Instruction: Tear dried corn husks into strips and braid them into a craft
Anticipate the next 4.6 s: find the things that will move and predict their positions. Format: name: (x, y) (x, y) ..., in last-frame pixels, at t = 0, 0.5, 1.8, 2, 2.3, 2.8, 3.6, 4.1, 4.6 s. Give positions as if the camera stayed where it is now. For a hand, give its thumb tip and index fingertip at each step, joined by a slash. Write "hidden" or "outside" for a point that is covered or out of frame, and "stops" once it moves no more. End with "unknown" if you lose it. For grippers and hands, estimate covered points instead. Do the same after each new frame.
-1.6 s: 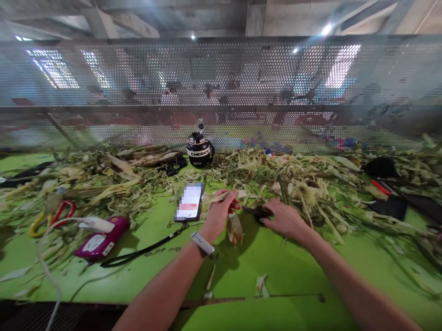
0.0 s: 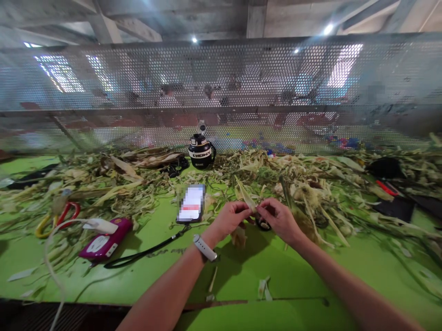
left hand: (259, 211)/(255, 216) (257, 208)/(255, 213) (255, 207)/(256, 212) (256, 208)/(257, 212) (257, 209)/(257, 210) (258, 212)/(253, 206) stops
right hand: (257, 208)/(259, 211) (256, 212)/(256, 213) (254, 212)/(257, 214) (255, 213)/(259, 214) (256, 212)/(259, 203) (260, 212)/(258, 201) (254, 214)/(254, 215) (255, 209)/(259, 211) (256, 211)/(255, 211)

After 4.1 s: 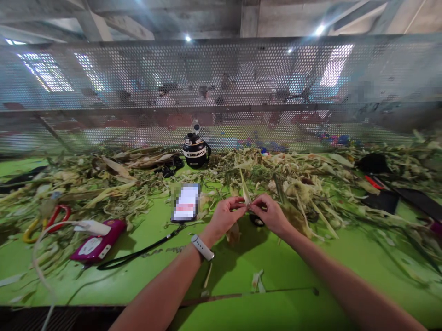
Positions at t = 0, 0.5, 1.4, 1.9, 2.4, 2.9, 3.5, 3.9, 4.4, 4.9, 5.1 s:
right hand: (249, 206)/(254, 208) (250, 208)/(250, 208) (250, 210)/(249, 211) (252, 204)/(255, 208) (253, 205)/(253, 198) (253, 208)/(251, 209) (254, 206)/(253, 196) (253, 210)/(247, 207) (252, 208)/(249, 206) (253, 207)/(255, 197) (253, 206)/(255, 197)

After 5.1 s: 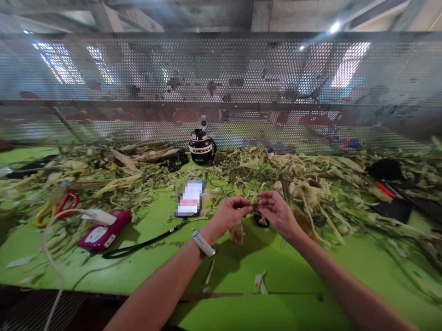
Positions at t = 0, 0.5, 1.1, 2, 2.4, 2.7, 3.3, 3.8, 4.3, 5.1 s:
right hand: (258, 206)/(260, 197) (264, 211)/(262, 207) (263, 213)/(258, 211) (259, 206)/(258, 199) (259, 205)/(259, 208) (258, 204)/(260, 202) (259, 205)/(258, 207) stops

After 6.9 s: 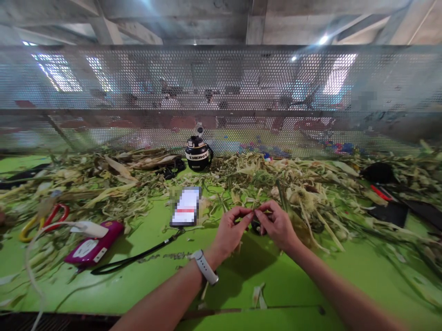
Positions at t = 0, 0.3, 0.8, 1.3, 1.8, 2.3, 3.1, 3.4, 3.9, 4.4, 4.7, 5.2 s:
pale corn husk strip: (254, 208) (255, 212) (252, 213) (255, 211) (253, 212) (253, 211) (252, 211) (255, 211) (254, 211) (253, 213) (255, 216) (263, 199)
left hand: (257, 216)/(255, 216) (257, 216)/(253, 215) (252, 215)/(249, 213) (260, 220)/(258, 216) (256, 216)/(254, 218) (257, 216)/(253, 215) (258, 215)/(250, 219) (258, 217)/(252, 216) (256, 216)/(255, 218) (255, 214)/(250, 223) (257, 218)/(251, 228) (257, 199)/(251, 202)
right hand: (256, 211)/(260, 212) (258, 211)/(259, 200) (256, 214)/(254, 216) (258, 212)/(259, 209) (257, 216)/(256, 211) (258, 213)/(258, 206) (256, 215)/(254, 209) (259, 215)/(256, 205) (259, 213)/(256, 211) (256, 218)/(259, 227) (259, 223)/(265, 232) (277, 192)/(278, 198)

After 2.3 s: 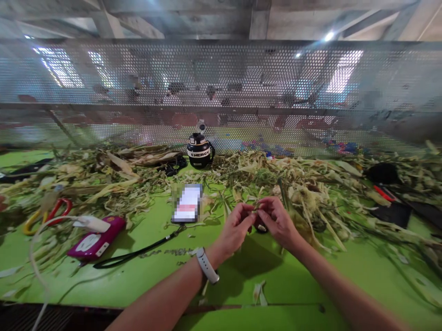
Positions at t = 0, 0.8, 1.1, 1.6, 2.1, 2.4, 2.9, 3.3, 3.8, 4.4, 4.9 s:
pale corn husk strip: (255, 209) (254, 209) (257, 210) (255, 209) (255, 211) (257, 214) (265, 197) (262, 204) (256, 207) (254, 206) (250, 205)
left hand: (259, 214)/(255, 213) (259, 213)/(252, 217) (259, 215)/(254, 214) (258, 215)/(256, 216) (257, 213)/(251, 221) (259, 216)/(252, 226) (258, 197)/(252, 200) (263, 192)/(261, 193) (252, 210)/(249, 207) (256, 213)/(251, 221) (249, 215)/(246, 222)
right hand: (260, 212)/(259, 205) (258, 214)/(256, 207) (260, 214)/(258, 204) (260, 211)/(257, 209) (257, 216)/(260, 225) (260, 222)/(266, 231) (279, 190)/(280, 197) (277, 192)/(277, 198) (261, 206)/(259, 209) (258, 207)/(258, 211) (254, 212)/(254, 217)

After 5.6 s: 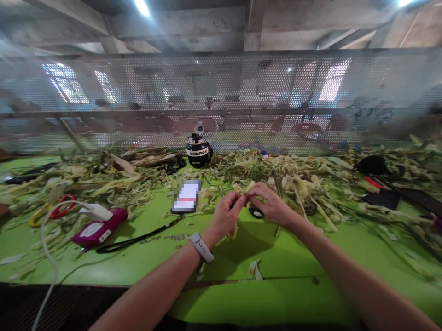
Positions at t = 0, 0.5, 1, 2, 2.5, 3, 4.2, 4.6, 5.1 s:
right hand: (248, 197)/(247, 203) (255, 189)/(252, 184) (250, 197)/(251, 202) (250, 201)/(246, 201) (251, 202)/(243, 200) (246, 205)/(243, 204) (250, 197)/(241, 190) (249, 204)/(242, 193) (247, 200)/(242, 195)

